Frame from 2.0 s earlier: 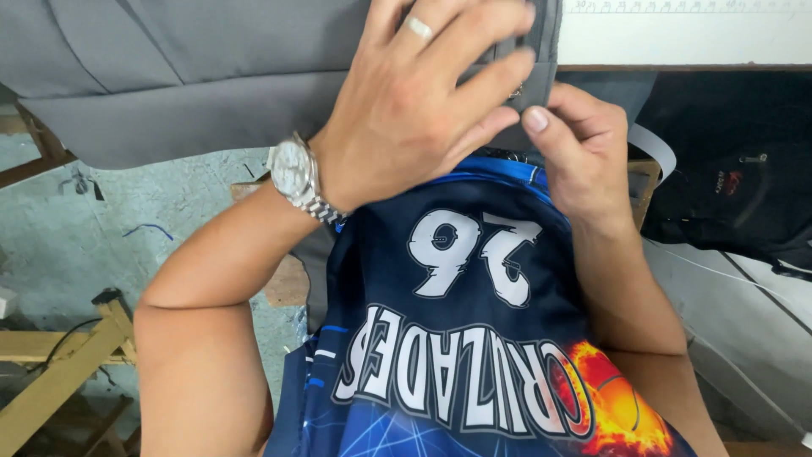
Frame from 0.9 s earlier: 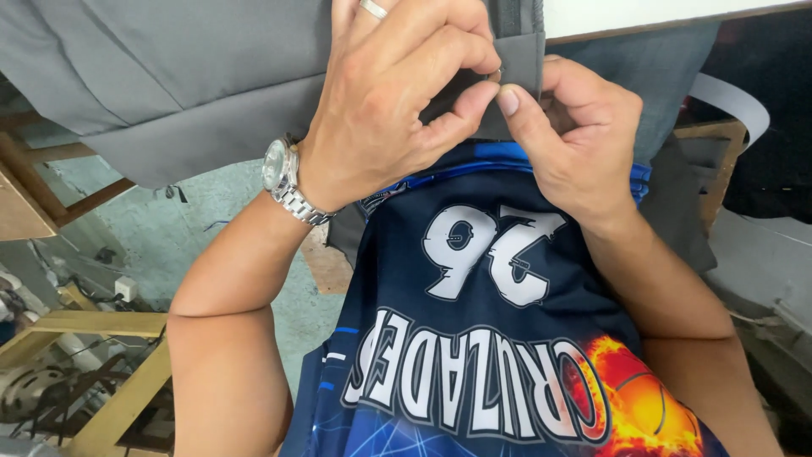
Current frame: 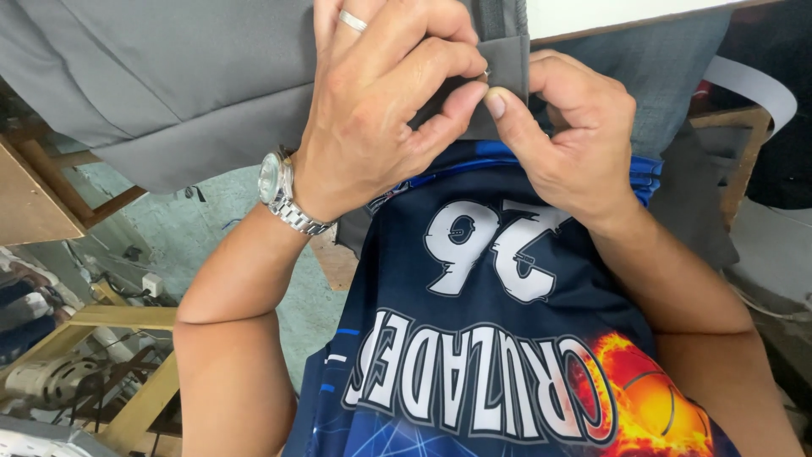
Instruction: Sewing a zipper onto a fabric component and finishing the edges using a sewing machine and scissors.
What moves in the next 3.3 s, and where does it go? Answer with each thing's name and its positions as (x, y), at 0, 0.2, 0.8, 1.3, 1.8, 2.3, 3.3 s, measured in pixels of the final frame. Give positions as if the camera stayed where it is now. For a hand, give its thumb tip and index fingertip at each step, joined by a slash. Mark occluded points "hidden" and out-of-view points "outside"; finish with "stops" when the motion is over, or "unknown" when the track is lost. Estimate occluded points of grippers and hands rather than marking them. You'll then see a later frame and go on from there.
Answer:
gray trousers: (241, 76) (239, 77) (242, 71) (238, 73) (244, 72) (243, 70) (224, 96)
left hand: (474, 59)/(468, 73) (478, 61)/(466, 80) (469, 68)/(465, 74) (467, 72)/(463, 79) (467, 70)/(463, 82) (473, 61)/(478, 70) (491, 109)/(479, 6)
right hand: (494, 90)/(493, 89) (491, 91)/(488, 90) (489, 97)/(485, 94) (486, 100)/(485, 97) (486, 102)/(483, 101) (488, 99)/(485, 101) (504, 87)/(502, 104)

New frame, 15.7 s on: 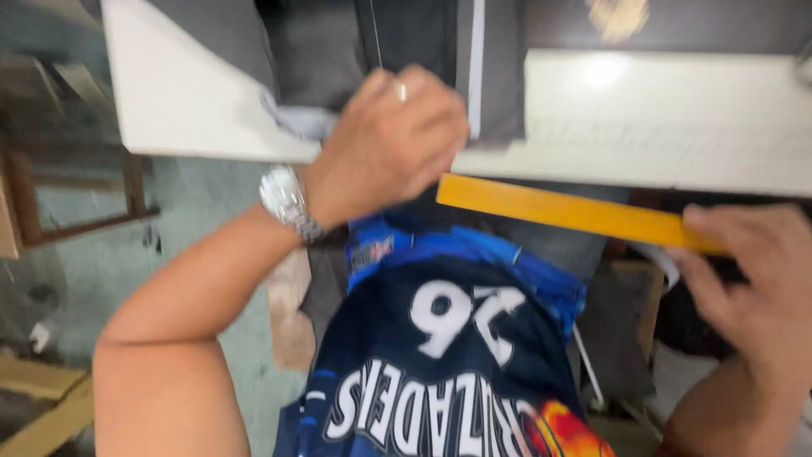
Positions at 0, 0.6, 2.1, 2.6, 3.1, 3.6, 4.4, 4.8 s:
gray trousers: (368, 44) (326, 106) (363, 94) (385, 89) (373, 83) (375, 88) (373, 86) (377, 93)
yellow ruler: (596, 216) (577, 150) (621, 131) stops
large metal scissors: (806, 63) hidden hidden (681, 177) (528, 163) (525, 169) (531, 163) (518, 168)
small metal backing plate: hidden hidden (465, 124) (489, 126) (487, 124) (485, 122) stops
left hand: (454, 136)/(455, 134) (451, 121)/(448, 129) (460, 132)/(459, 139) (475, 147)/(478, 145) (475, 133)/(478, 135) (479, 133)/(476, 134) (469, 133)/(478, 135) (469, 132)/(475, 138)
right hand: (673, 242)/(692, 216) (682, 174)/(681, 128) unknown

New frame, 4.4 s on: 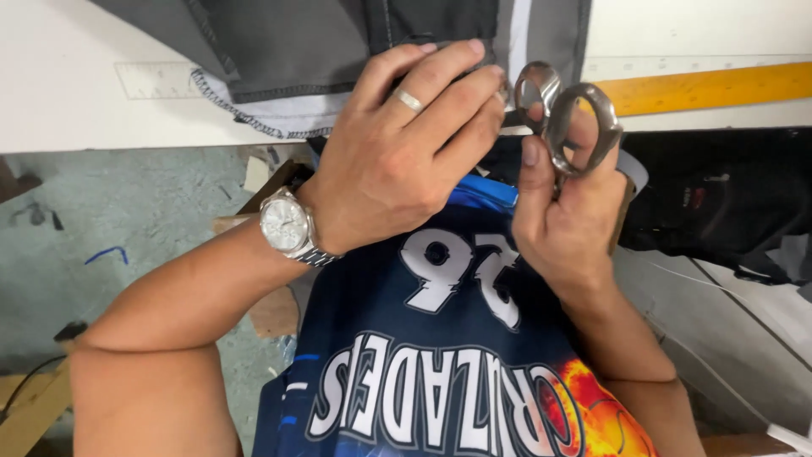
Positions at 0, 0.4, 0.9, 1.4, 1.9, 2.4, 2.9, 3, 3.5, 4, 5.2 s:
gray trousers: (336, 44) (341, 51) (330, 56) (331, 60) (326, 54) (328, 62) (314, 75) (321, 76) (321, 64) (312, 68) (309, 92)
large metal scissors: (553, 133) (538, 141) (596, 159) (626, 172) (608, 149) (548, 113) (548, 137) (549, 138) (530, 129) (525, 127) (546, 122)
small metal backing plate: (505, 93) (500, 93) (493, 94) (495, 93) (495, 86) hidden hidden hidden hidden hidden (482, 79)
left hand: (487, 113)/(491, 107) (485, 110)/(486, 109) (481, 104)/(483, 106) (488, 100)/(486, 101) (484, 86)/(485, 92) (482, 95)/(479, 106) (487, 96)/(475, 110) (484, 110)/(480, 112) (479, 90)/(466, 121) (468, 94)/(455, 120) (456, 99)/(462, 102)
right hand: (534, 148)/(547, 112) (517, 151)/(537, 113) (559, 172)/(609, 135) (590, 169)/(630, 147) (572, 150)/(597, 116) (523, 116)/(521, 91) (524, 140)/(519, 114) (530, 143)/(525, 111) (509, 135)/(512, 96) (502, 135)/(513, 96) (525, 113)/(528, 83)

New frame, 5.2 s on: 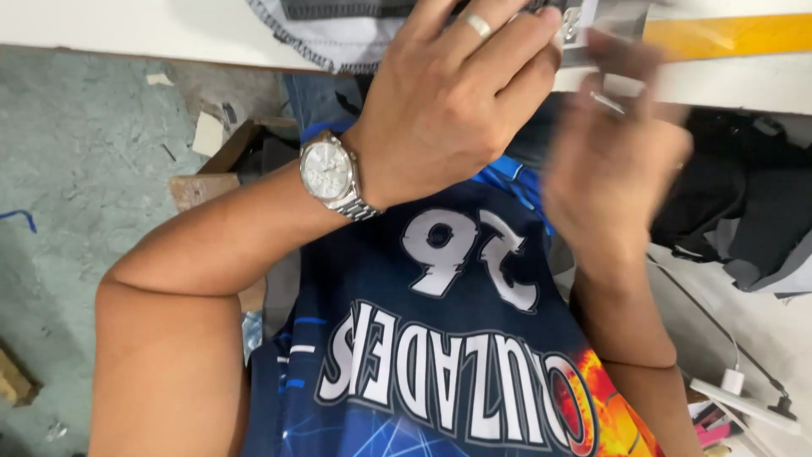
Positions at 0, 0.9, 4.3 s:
gray trousers: (362, 19) (345, 18) hidden
large metal scissors: (615, 83) (639, 94) hidden
right hand: (595, 71)/(602, 38) (602, 80)/(615, 42) (575, 100)/(512, 86)

